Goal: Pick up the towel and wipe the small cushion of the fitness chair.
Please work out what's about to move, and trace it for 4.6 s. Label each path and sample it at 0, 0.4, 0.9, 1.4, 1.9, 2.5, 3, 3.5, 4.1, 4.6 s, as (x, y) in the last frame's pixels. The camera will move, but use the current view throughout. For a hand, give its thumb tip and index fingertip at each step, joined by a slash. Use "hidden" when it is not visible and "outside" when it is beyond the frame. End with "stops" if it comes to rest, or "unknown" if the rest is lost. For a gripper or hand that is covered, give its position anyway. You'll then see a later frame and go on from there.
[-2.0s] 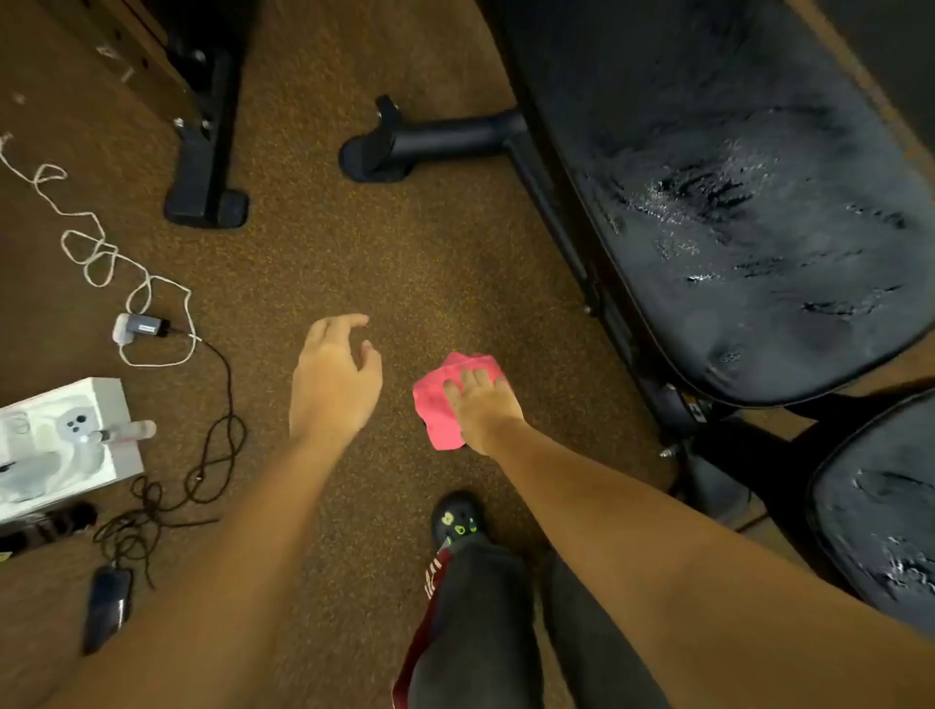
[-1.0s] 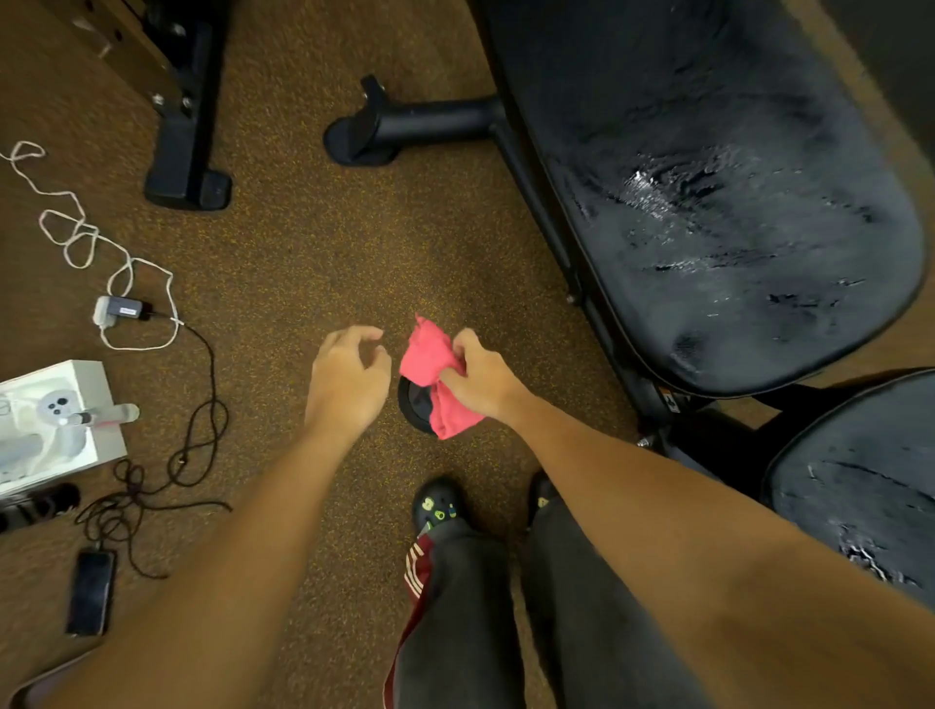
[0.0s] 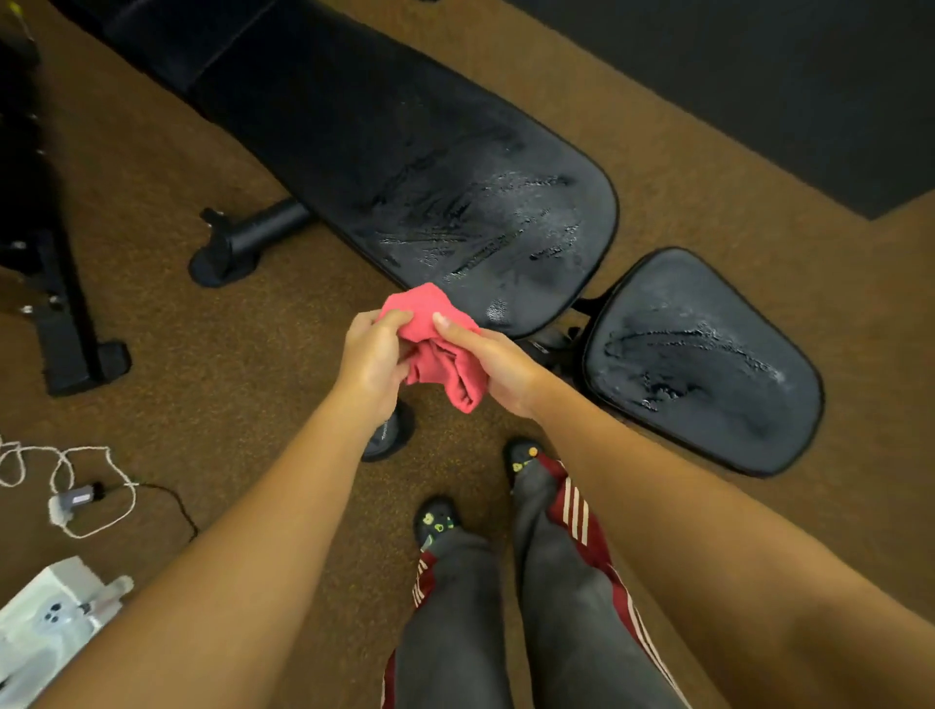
pink towel: (435, 345) (572, 351) (654, 356) (655, 395) (649, 384) (634, 369) (643, 357) (674, 359) (673, 337) (679, 313)
left hand: (410, 314)/(407, 312) (532, 319)/(524, 319) (562, 315)/(558, 269) (553, 329)/(549, 285) (553, 329)/(549, 286) (552, 329)/(548, 286) (575, 339)/(576, 288) (579, 327)/(576, 278) stops
right hand: (422, 317)/(415, 345) (577, 316)/(594, 336) (631, 357)/(642, 323) (638, 397)/(641, 368) (622, 384)/(622, 356) (606, 371)/(608, 344) (617, 353)/(624, 330) (653, 352)/(660, 331) (653, 334)/(656, 316) (660, 312)/(670, 288)

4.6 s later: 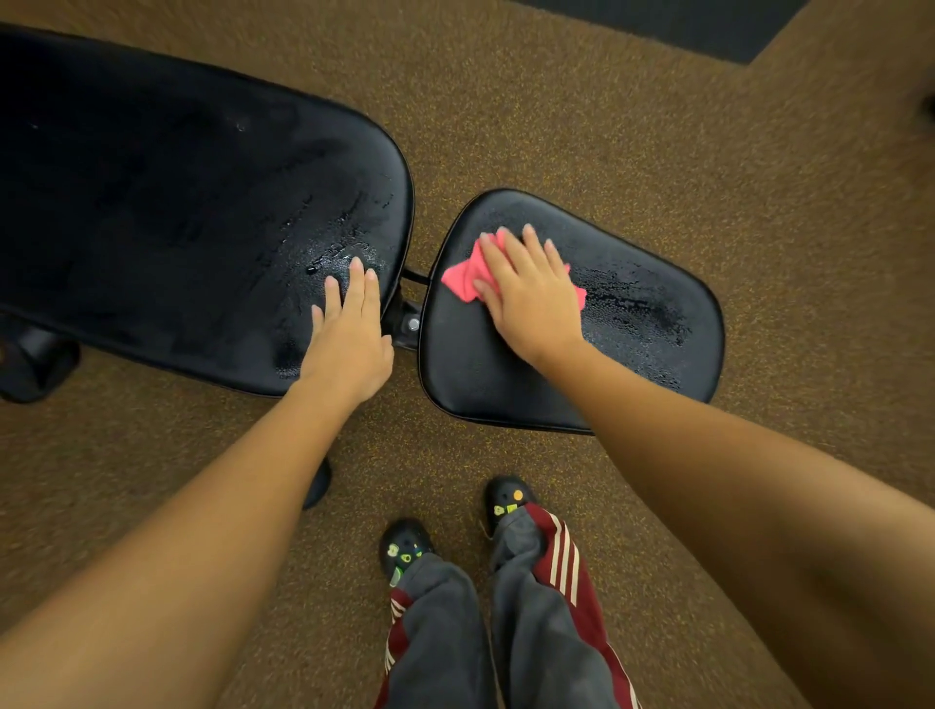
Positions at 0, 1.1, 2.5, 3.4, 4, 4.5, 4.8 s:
pink towel: (510, 273) (523, 256) (579, 247) (595, 260) (585, 256) (552, 298) (566, 286)
left hand: (386, 331)/(365, 267) (387, 330)/(363, 268) (420, 318)/(390, 255) (514, 370)/(488, 282) (514, 369)/(489, 281) (522, 343)/(487, 276) (582, 261)/(561, 237)
right hand: (483, 282)/(492, 244) (496, 261)/(504, 224) (560, 244)/(569, 220) (584, 265)/(593, 231) (576, 261)/(582, 224) (547, 294)/(550, 259) (599, 259)/(553, 273)

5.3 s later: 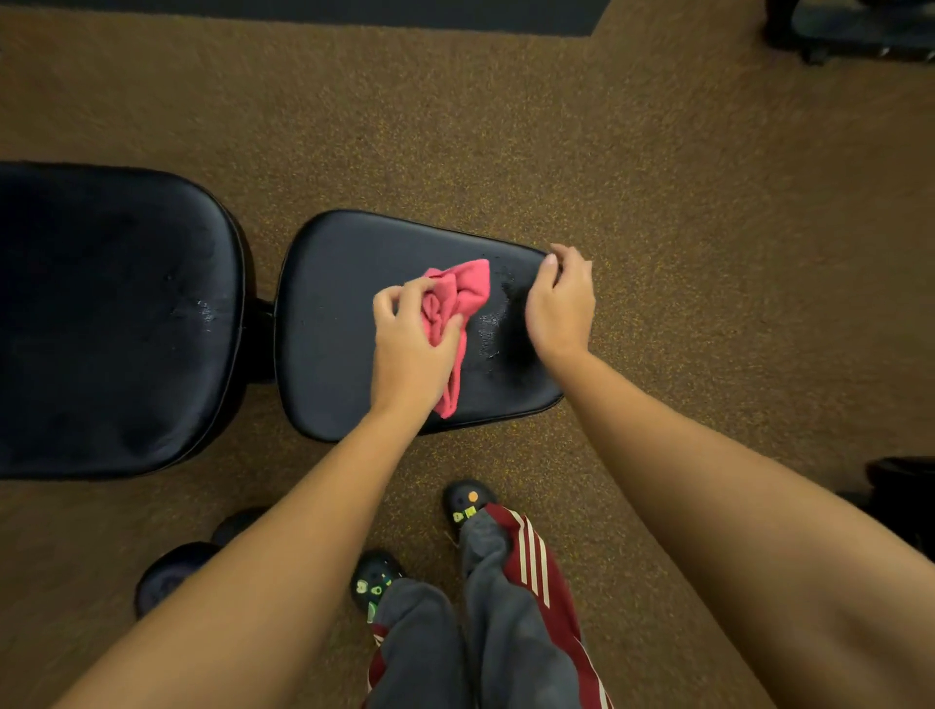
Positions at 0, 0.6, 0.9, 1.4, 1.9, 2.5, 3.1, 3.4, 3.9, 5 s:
pink towel: (451, 319) (479, 345) (476, 344) (464, 333) (466, 357) (452, 364) (507, 343) (508, 359) (502, 275) (517, 274)
left hand: (455, 316)/(437, 285) (481, 348)/(476, 318) (476, 348)/(472, 322) (466, 333)/(460, 306) (470, 357)/(463, 327) (448, 369)/(438, 348) (508, 342)/(500, 325) (512, 361)/(503, 341) (482, 257)/(512, 277) (444, 335)/(399, 268)
right hand: (553, 257)/(546, 253) (546, 275)/(559, 252) (547, 278)/(560, 252) (550, 280)/(558, 253) (550, 280)/(558, 255) (552, 277)/(557, 255) (552, 278)/(556, 256) (548, 286)/(557, 256) (498, 263)/(517, 226) (514, 282)/(508, 237)

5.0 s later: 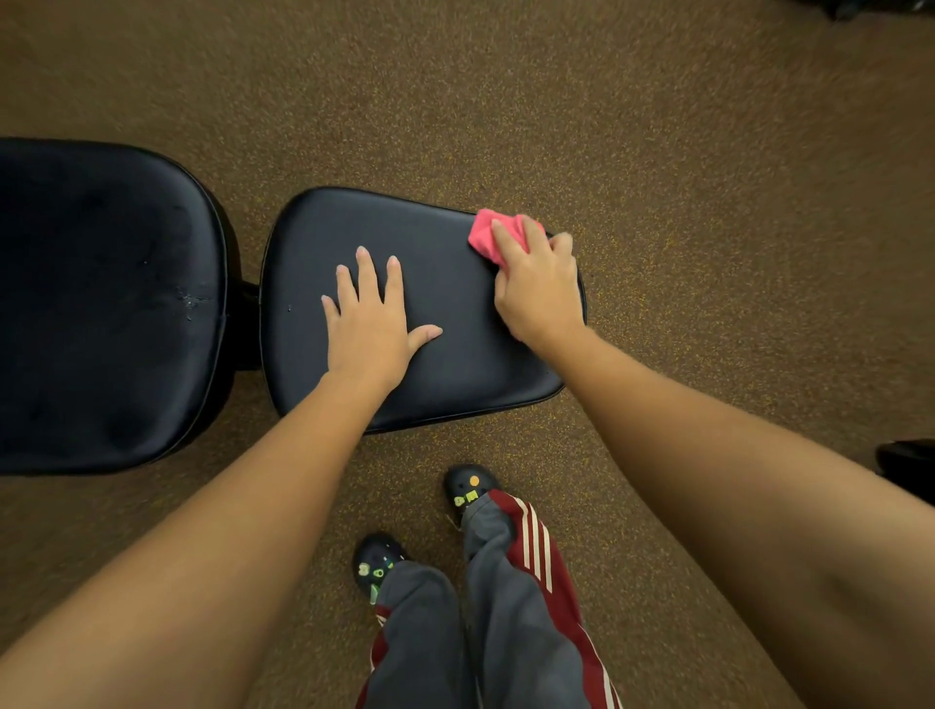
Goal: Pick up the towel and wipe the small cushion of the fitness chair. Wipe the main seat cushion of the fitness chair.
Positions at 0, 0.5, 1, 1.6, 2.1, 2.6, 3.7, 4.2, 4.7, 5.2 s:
pink towel: (514, 256) (539, 263) (542, 291) (544, 338) (561, 339) (475, 369) (316, 313) (266, 355) (87, 389) (78, 367)
left hand: (437, 322)/(388, 250) (437, 321)/(388, 252) (437, 321)/(388, 251) (434, 322)/(387, 251) (435, 323)/(388, 253) (455, 324)/(443, 290) (322, 303)/(305, 272) (265, 345)/(251, 312) (88, 385)/(55, 347) (88, 371)/(64, 328)
right hand: (510, 264)/(504, 216) (532, 271)/(538, 223) (539, 297)/(548, 250) (536, 353)/(553, 309) (550, 350)/(571, 307) (482, 355)/(484, 320) (361, 254)/(355, 234) (336, 248)/(331, 227) (205, 306)/(208, 267) (127, 309)/(108, 260)

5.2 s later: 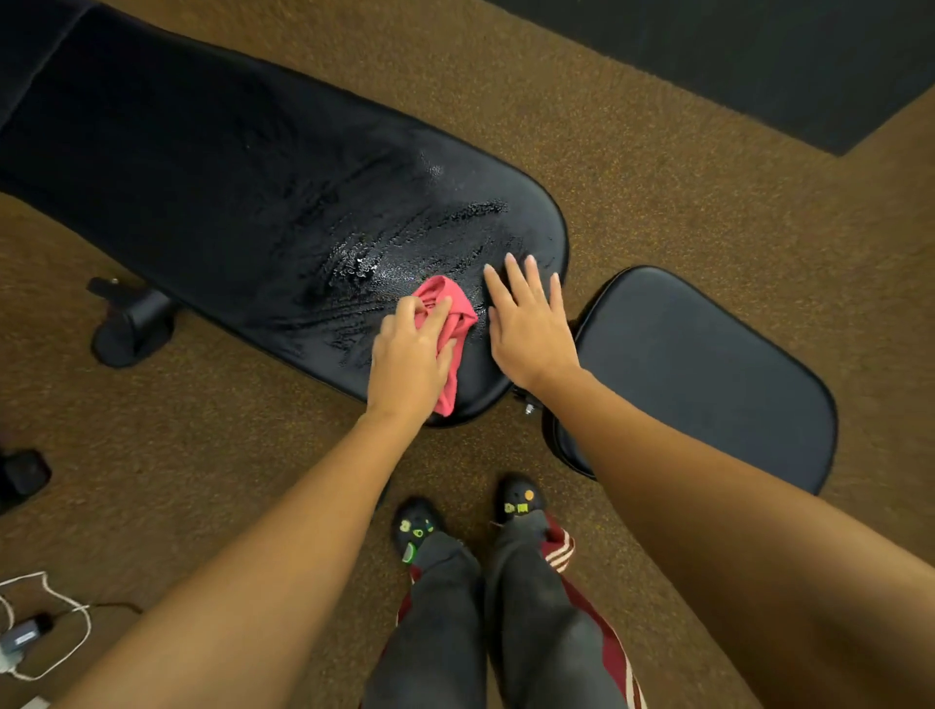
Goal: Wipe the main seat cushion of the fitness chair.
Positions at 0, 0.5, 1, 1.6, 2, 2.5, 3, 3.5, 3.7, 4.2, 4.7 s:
pink towel: (441, 333) (430, 346) (434, 378) (444, 377) (422, 356) (399, 339) (399, 346) (457, 311) (469, 302) (513, 247) (510, 291)
left hand: (449, 341)/(444, 299) (432, 344)/(423, 317) (439, 387)/(429, 354) (449, 374)/(440, 347) (432, 352)/(419, 326) (407, 329)/(395, 306) (404, 339)/(391, 312) (422, 283)/(449, 298) (410, 308)/(385, 276) (417, 337)/(345, 287) (418, 337)/(346, 287)
right hand: (497, 305)/(495, 260) (492, 311)/(489, 269) (492, 310)/(491, 267) (492, 309)/(490, 268) (492, 311)/(489, 270) (494, 309)/(490, 268) (494, 309)/(491, 269) (446, 289)/(460, 260) (461, 309)/(459, 264) (512, 257)/(512, 209) (509, 309)/(500, 272)

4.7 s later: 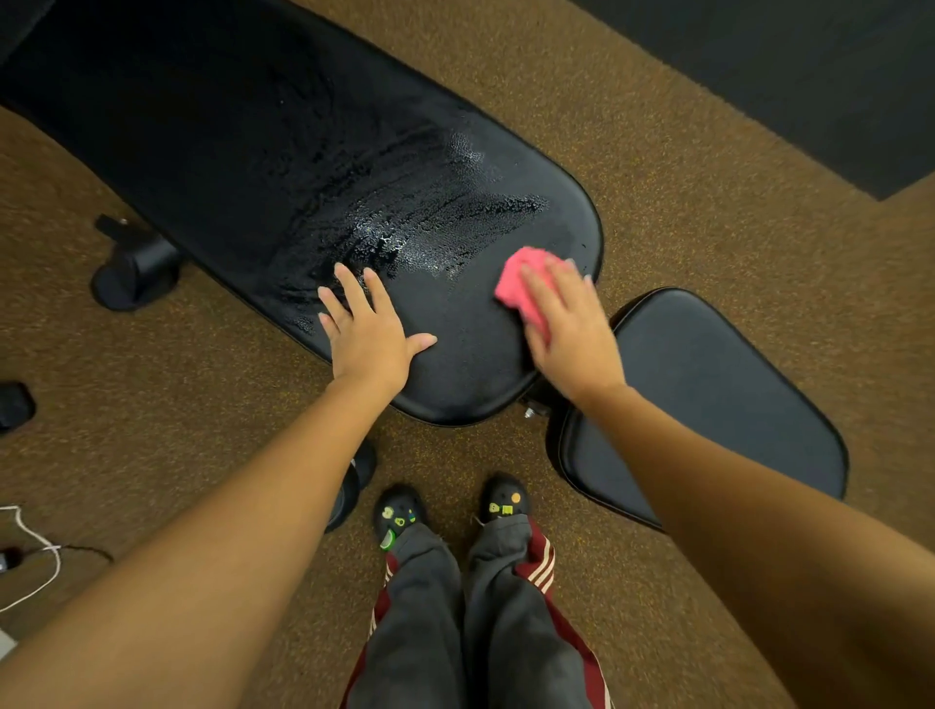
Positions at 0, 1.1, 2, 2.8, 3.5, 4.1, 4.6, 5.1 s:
pink towel: (535, 295) (504, 309) (538, 210) (492, 284) (462, 308) (437, 268) (445, 214) (404, 245)
left hand: (432, 330)/(364, 267) (432, 331)/(365, 267) (433, 331)/(364, 266) (431, 331)/(362, 266) (411, 325)/(353, 269) (284, 270)/(287, 268) (330, 225)/(305, 177) (330, 248)/(294, 177)
right hand: (531, 315)/(527, 274) (503, 337)/(493, 293) (519, 215)/(537, 164) (486, 310)/(478, 266) (463, 316)/(461, 266) (426, 236)/(439, 213) (429, 207)/(442, 173) (387, 265)/(379, 237)

